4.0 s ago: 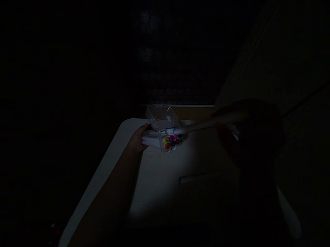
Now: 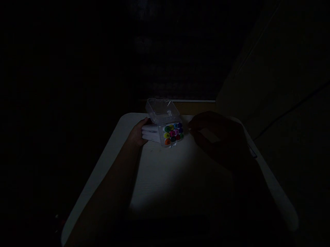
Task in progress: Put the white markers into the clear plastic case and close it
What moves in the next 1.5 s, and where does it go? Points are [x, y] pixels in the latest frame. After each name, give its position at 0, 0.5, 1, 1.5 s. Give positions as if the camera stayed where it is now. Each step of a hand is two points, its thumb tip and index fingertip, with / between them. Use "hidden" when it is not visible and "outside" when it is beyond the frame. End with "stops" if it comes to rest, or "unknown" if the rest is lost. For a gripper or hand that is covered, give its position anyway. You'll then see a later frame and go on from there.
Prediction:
right hand: [195, 131]/[188, 129] [152, 165]/[155, 128] [163, 147]/[156, 123] [171, 142]/[163, 118]

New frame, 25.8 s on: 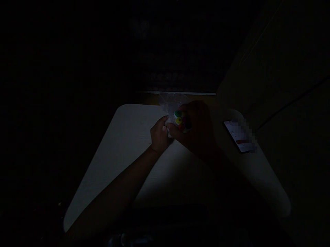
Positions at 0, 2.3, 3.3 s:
right hand: [171, 126]/[178, 112] [192, 116]/[190, 115] [192, 116]/[188, 115]

